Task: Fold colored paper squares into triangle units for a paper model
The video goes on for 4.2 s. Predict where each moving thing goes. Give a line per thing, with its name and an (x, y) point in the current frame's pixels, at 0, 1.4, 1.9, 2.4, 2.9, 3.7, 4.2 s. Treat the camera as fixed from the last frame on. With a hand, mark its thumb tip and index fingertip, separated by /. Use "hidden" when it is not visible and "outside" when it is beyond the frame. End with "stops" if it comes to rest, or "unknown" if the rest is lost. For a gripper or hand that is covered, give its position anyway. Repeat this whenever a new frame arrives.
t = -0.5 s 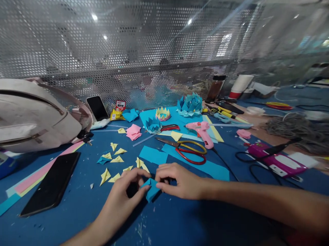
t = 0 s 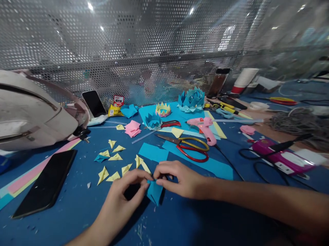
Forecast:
left hand: (147, 181)/(152, 180) (145, 184)/(147, 188) (145, 181)/(149, 180) (144, 179)/(147, 182) (141, 183)/(149, 183) (145, 176)/(152, 171) (144, 176)/(149, 163)
right hand: (157, 182)/(157, 185) (156, 191)/(155, 188) (156, 191)/(152, 187) (157, 188)/(157, 189) (158, 189)/(157, 189) (157, 183)/(154, 183) (158, 183)/(155, 184)

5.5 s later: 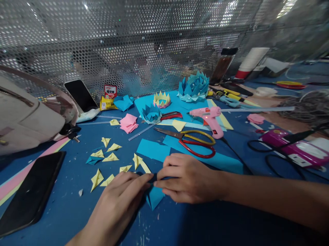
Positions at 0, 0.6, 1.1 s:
left hand: (140, 186)/(152, 176) (143, 184)/(148, 190) (142, 186)/(150, 190)

